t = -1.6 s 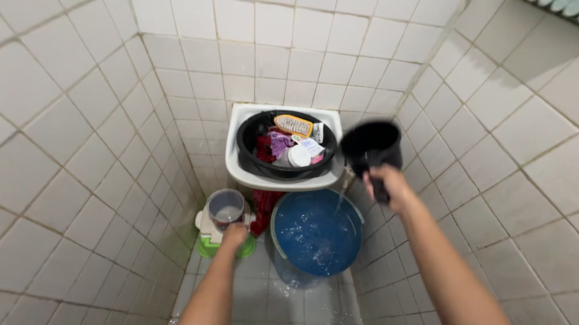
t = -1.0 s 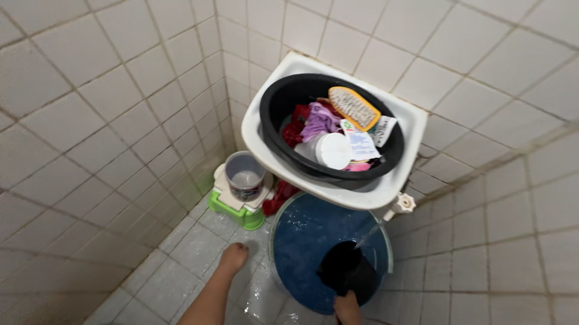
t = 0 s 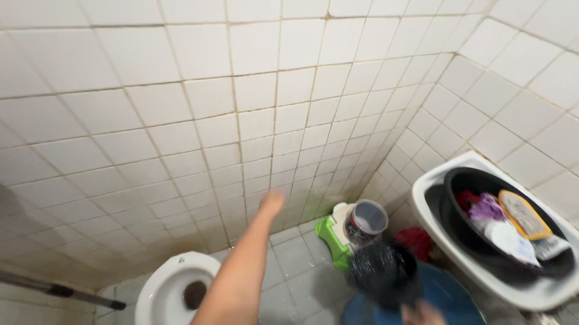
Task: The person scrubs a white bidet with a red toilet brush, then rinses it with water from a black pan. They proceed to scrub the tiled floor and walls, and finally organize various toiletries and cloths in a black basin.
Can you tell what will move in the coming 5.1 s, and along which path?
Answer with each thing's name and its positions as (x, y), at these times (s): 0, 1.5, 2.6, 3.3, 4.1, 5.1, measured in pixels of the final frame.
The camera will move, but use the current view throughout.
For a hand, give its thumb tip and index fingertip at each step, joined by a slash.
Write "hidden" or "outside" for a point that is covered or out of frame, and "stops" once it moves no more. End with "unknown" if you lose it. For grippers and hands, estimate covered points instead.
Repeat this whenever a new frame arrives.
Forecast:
black water dipper: (385, 275) (245, 208) (255, 253) (347, 227) outside outside
left hand: (284, 191)/(282, 195) (79, 253)/(88, 247) (211, 235)/(212, 238) (339, 223)/(344, 228) outside outside
right hand: (392, 300)/(399, 315) (283, 232)/(285, 247) (261, 303)/(272, 287) (352, 296)/(354, 281) outside outside

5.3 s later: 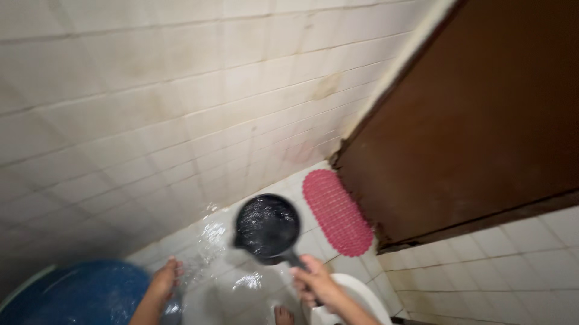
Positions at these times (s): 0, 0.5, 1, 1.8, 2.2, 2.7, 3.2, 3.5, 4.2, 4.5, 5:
black water dipper: (267, 228) (387, 85) (390, 72) (289, 84) (116, 106) (71, 163) hidden hidden hidden outside outside
left hand: (175, 255)/(186, 261) (278, 128)/(272, 132) (186, 153)/(182, 157) outside outside outside unknown
right hand: (293, 273)/(294, 266) (417, 93)/(414, 104) (415, 56)/(414, 67) (339, 71)/(349, 89) (168, 97)/(184, 109) (105, 139)/(120, 149) unknown

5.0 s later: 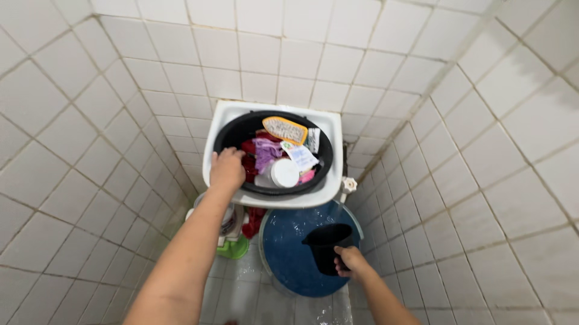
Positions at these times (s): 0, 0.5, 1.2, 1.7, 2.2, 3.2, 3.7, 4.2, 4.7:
black water dipper: (329, 247) (287, 191) stops
black plastic basin: (272, 153) (261, 153) (272, 170) (272, 170) (269, 171) (267, 150) (263, 143) stops
purple cloth: (265, 153) (265, 153) (302, 134) (288, 132) (280, 111) stops
dark red cloth: (249, 158) (249, 158) (252, 147) (245, 96) (238, 85) stops
white lidded plastic jar: (281, 174) (281, 174) (281, 174) (281, 174) (281, 174) (266, 179) (269, 147) (299, 141) (310, 136)
pink packet: (308, 176) (308, 176) (308, 176) (308, 176) (308, 176) (308, 176) (308, 176) (308, 176) (297, 189)
left hand: (238, 166)/(242, 151) (271, 136)/(271, 134) (253, 150)/(250, 150) (242, 68)/(245, 74) (254, 150)/(244, 128) (231, 165)/(237, 134) (273, 163)/(266, 136) (282, 167)/(281, 146) (290, 186)/(294, 181)
right hand: (336, 248)/(336, 257) (298, 150)/(303, 140) (316, 128)/(312, 125) (285, 144)/(287, 128) (304, 149)/(312, 134) (275, 197)/(263, 163) (272, 134)/(277, 123) (306, 118)/(321, 118) (318, 117)/(335, 120)

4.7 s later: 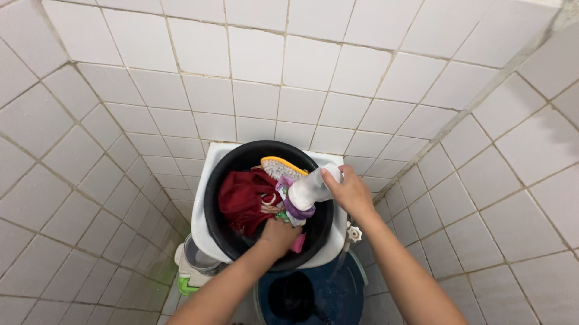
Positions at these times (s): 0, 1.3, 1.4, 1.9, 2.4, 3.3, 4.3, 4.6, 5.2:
white lidded plastic jar: (314, 188) (259, 231) (259, 231) (259, 231) (259, 231) hidden hidden hidden hidden
pink packet: (298, 242) (238, 182) (239, 180) (245, 182) (258, 175) (486, 77) outside outside outside
pale yellow soap bar: hidden (290, 226) hidden hidden hidden outside outside outside outside
left hand: (290, 238)/(295, 230) (245, 180)/(247, 176) (245, 181)/(247, 176) (254, 179)/(256, 174) (268, 178)/(264, 172) (473, 101)/(488, 72) outside outside outside
right hand: (323, 172)/(342, 170) (283, 198)/(289, 200) (292, 222)/(293, 219) (285, 228)/(285, 224) (283, 238)/(284, 231) (549, 142)/(566, 135) outside outside outside

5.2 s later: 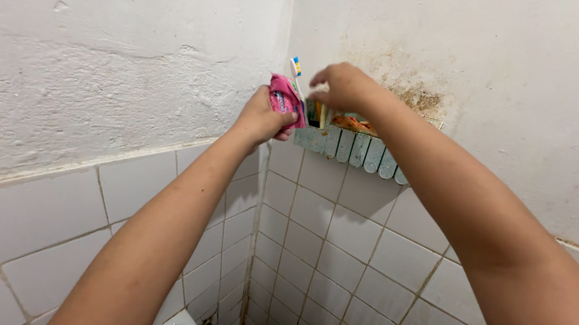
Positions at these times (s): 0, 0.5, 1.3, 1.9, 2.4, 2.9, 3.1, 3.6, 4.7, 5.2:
pink packet: (287, 102) (328, 77) (324, 84) (310, 85) (300, 82) (303, 95) (311, 92) (309, 107) hidden hidden
pale yellow soap bar: (325, 116) (325, 116) (325, 116) (325, 116) (316, 122) (310, 120) (311, 121) (312, 121) hidden hidden
left hand: (298, 116)/(285, 101) (315, 95)/(306, 82) (312, 105)/(320, 117) (303, 79)/(305, 84) (303, 80)/(288, 75) (304, 95)/(293, 97) (300, 95)/(298, 92) (295, 110)/(295, 104) outside outside
right hand: (307, 99)/(311, 89) (320, 89)/(323, 69) (322, 89)/(322, 77) (342, 111)/(325, 72) (333, 113)/(320, 104) (332, 114)/(316, 103) (330, 115)/(314, 104) (329, 108)/(311, 76) outside outside

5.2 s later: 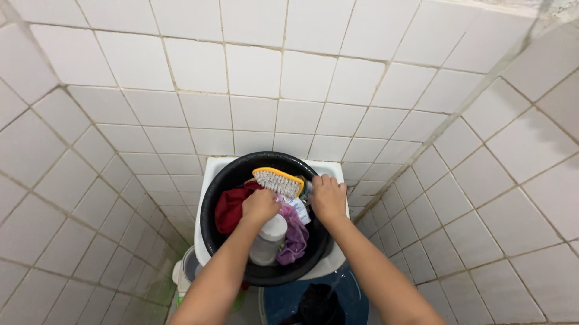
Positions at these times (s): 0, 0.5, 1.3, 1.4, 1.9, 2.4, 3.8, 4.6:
black plastic basin: (267, 219) (267, 219) (267, 219) (267, 219) (267, 219) (267, 219) (286, 225) outside
purple cloth: (292, 235) (259, 197) (255, 216) (253, 221) (254, 196) (258, 228) (280, 221) (280, 221)
dark red cloth: (233, 207) (233, 207) (233, 207) (253, 198) (237, 173) (247, 195) (261, 216) (261, 216)
white lidded plastic jar: (269, 237) (269, 237) (269, 237) (269, 237) (269, 237) (269, 237) (246, 245) outside
white printed sachet: (298, 209) (253, 175) (286, 169) (299, 175) (315, 199) (296, 212) (347, 252) outside
small teal and white sachet: (308, 189) (328, 189) (297, 186) (308, 191) (321, 225) hidden (323, 256) outside
left hand: (277, 203)/(275, 201) (241, 171)/(243, 176) (250, 193)/(243, 177) (247, 214)/(243, 187) (238, 162)/(231, 149) (253, 228)/(240, 210) (246, 255)/(232, 211) outside
right hand: (312, 197)/(314, 185) (334, 190)/(332, 182) (287, 177)/(288, 175) (301, 180)/(302, 178) (322, 206)/(319, 196) (293, 217)/(298, 211) (318, 242)/(319, 244) outside

